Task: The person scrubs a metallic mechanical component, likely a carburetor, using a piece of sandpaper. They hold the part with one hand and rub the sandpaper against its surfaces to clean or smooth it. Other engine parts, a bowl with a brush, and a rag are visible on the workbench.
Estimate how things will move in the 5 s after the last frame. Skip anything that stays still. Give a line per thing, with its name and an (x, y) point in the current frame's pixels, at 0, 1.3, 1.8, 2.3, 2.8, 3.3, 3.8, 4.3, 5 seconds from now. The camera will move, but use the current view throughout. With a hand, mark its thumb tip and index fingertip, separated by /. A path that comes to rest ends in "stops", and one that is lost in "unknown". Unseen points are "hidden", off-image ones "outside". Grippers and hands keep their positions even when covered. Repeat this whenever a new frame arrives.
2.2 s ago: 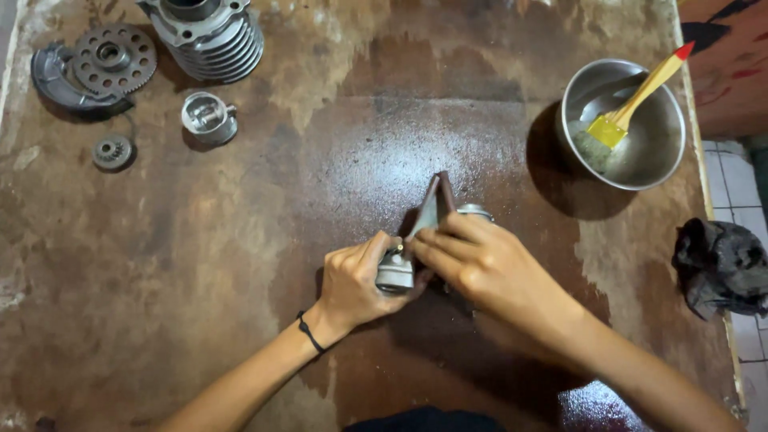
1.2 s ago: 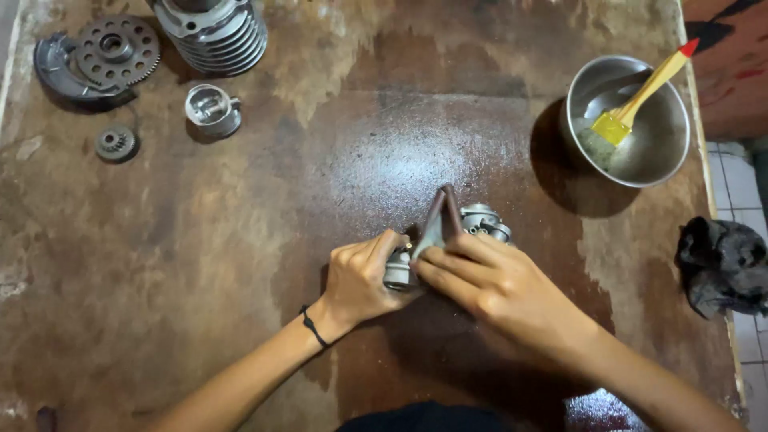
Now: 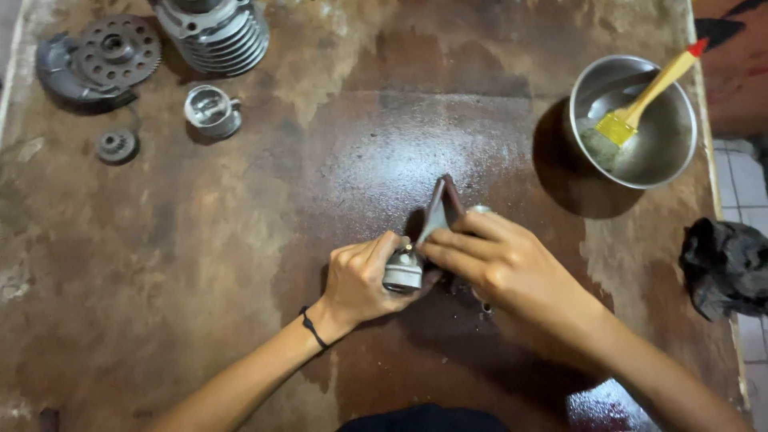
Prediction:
folded gray and maroon sandpaper: (440, 216) (444, 220) (438, 219) (436, 224) (438, 222) (437, 223) (428, 249) (427, 252) (438, 229)
right hand: (462, 279)/(425, 242) (461, 288)/(425, 247) (464, 288)/(420, 249) (463, 291)/(424, 254) (455, 287)/(424, 249) (459, 290)/(426, 253) (448, 315)/(417, 291) (452, 320)/(420, 293) (457, 297)/(426, 261)

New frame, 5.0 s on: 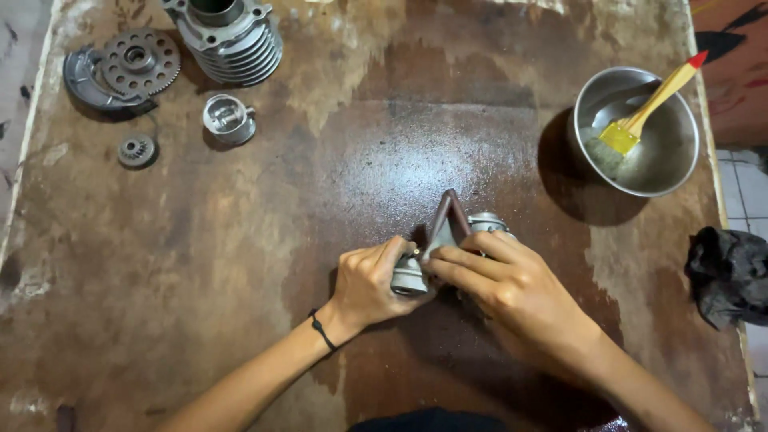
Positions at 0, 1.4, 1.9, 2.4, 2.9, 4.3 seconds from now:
folded gray and maroon sandpaper: (445, 230) (447, 228) (445, 227) (441, 239) (435, 247) (444, 228)
right hand: (463, 296)/(434, 261) (466, 294)/(431, 259) (464, 290)/(434, 258) (463, 302)/(429, 271) (455, 308)/(425, 278) (466, 295)/(432, 261)

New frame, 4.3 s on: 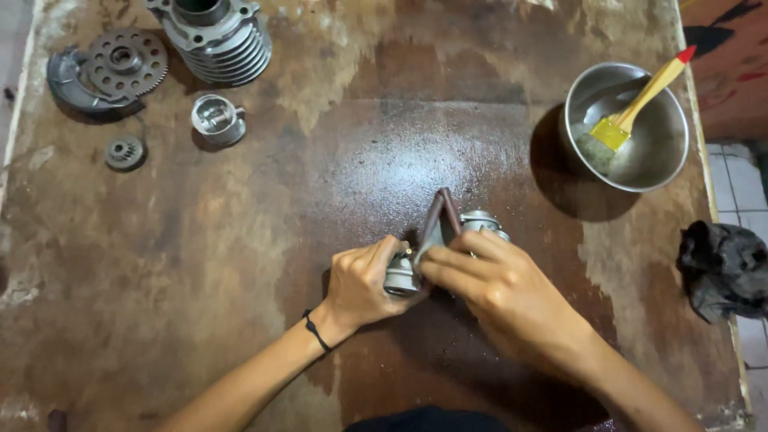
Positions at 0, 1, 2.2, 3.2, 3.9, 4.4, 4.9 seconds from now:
folded gray and maroon sandpaper: (437, 229) (440, 212) (433, 224) (440, 224) (437, 227) (453, 239) (456, 228)
right hand: (460, 295)/(425, 262) (465, 275)/(431, 243) (451, 281)/(421, 257) (462, 279)/(427, 254) (457, 286)/(426, 262) (451, 305)/(425, 254) (445, 288)/(426, 236)

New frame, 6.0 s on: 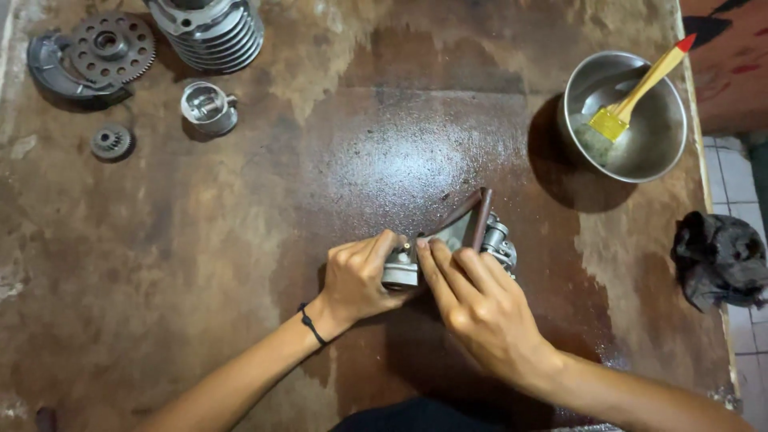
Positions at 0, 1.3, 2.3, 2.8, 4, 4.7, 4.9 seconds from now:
folded gray and maroon sandpaper: (460, 230) (459, 239) (455, 245) (452, 231) (452, 232) (450, 227) (455, 247)
right hand: (450, 291)/(428, 238) (450, 295)/(426, 246) (449, 304)/(423, 250) (441, 293)/(421, 241) (446, 291)/(423, 248) (442, 290)/(421, 238) (444, 307)/(422, 259)

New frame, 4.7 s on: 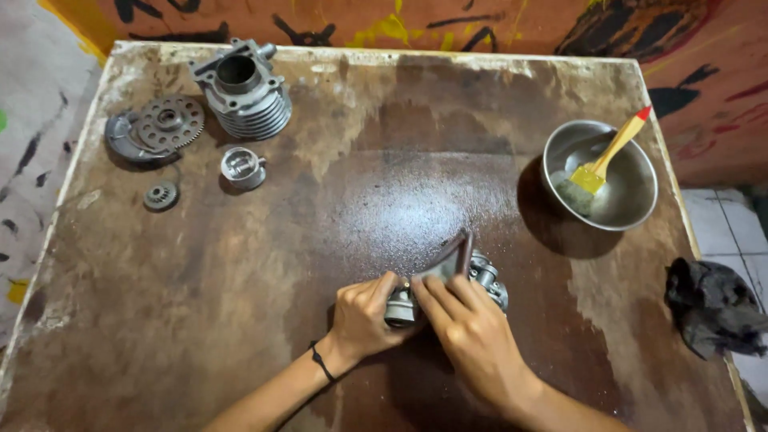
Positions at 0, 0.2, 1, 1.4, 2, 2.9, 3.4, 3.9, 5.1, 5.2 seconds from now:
silver metal carburetor: (460, 290) (461, 291) (460, 293) (462, 294) (461, 297) (459, 292) (460, 295) (461, 297) (441, 299) (442, 300)
folded gray and maroon sandpaper: (446, 265) (450, 282) (450, 269) (451, 273) (449, 274) (450, 292) (449, 273) (450, 280) (448, 264) (448, 261)
left hand: (424, 310)/(400, 286) (422, 308)/(399, 287) (422, 308)/(397, 288) (421, 312)/(399, 285) (421, 315)/(398, 291) (415, 307)/(398, 290) (421, 315)/(397, 290) (417, 314)/(399, 291) (416, 304)/(410, 266) (411, 303)/(410, 258)
right hand: (441, 324)/(421, 275) (442, 338)/(420, 292) (436, 322)/(422, 272) (440, 320)/(423, 274) (439, 324)/(422, 278) (439, 341)/(423, 297) (434, 320)/(420, 276) (435, 328)/(420, 280) (461, 299)/(449, 277) (453, 296)/(446, 271)

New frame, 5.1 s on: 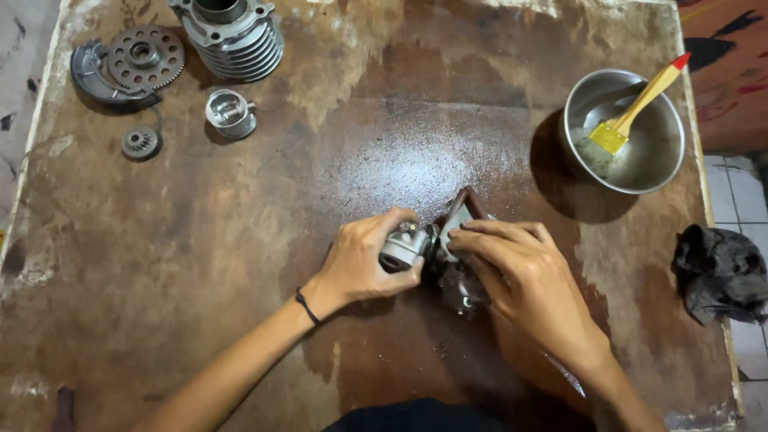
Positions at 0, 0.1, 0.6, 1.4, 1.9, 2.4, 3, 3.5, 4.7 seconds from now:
silver metal carburetor: (446, 260) (447, 261) (448, 264) (448, 251) (425, 257) (396, 232) (376, 190) (378, 179) (383, 182)
folded gray and maroon sandpaper: (457, 223) (458, 220) (485, 245) (495, 261) (470, 295) (427, 255) (429, 193) (428, 179) (424, 213)
left hand: (420, 264)/(415, 224) (415, 263)/(416, 216) (426, 226)/(428, 169) (491, 299)/(498, 275) (394, 247)/(410, 241) (434, 297)/(407, 223) (399, 204)/(374, 150) (392, 155)/(386, 112) (409, 103)/(384, 130)
right hand: (468, 261)/(458, 237) (461, 258)/(454, 231) (494, 272)/(481, 241) (516, 295)/(501, 256) (475, 312)/(470, 281) (420, 269)/(419, 228) (435, 226)/(430, 179) (431, 204)/(431, 161) (439, 239)/(424, 206)

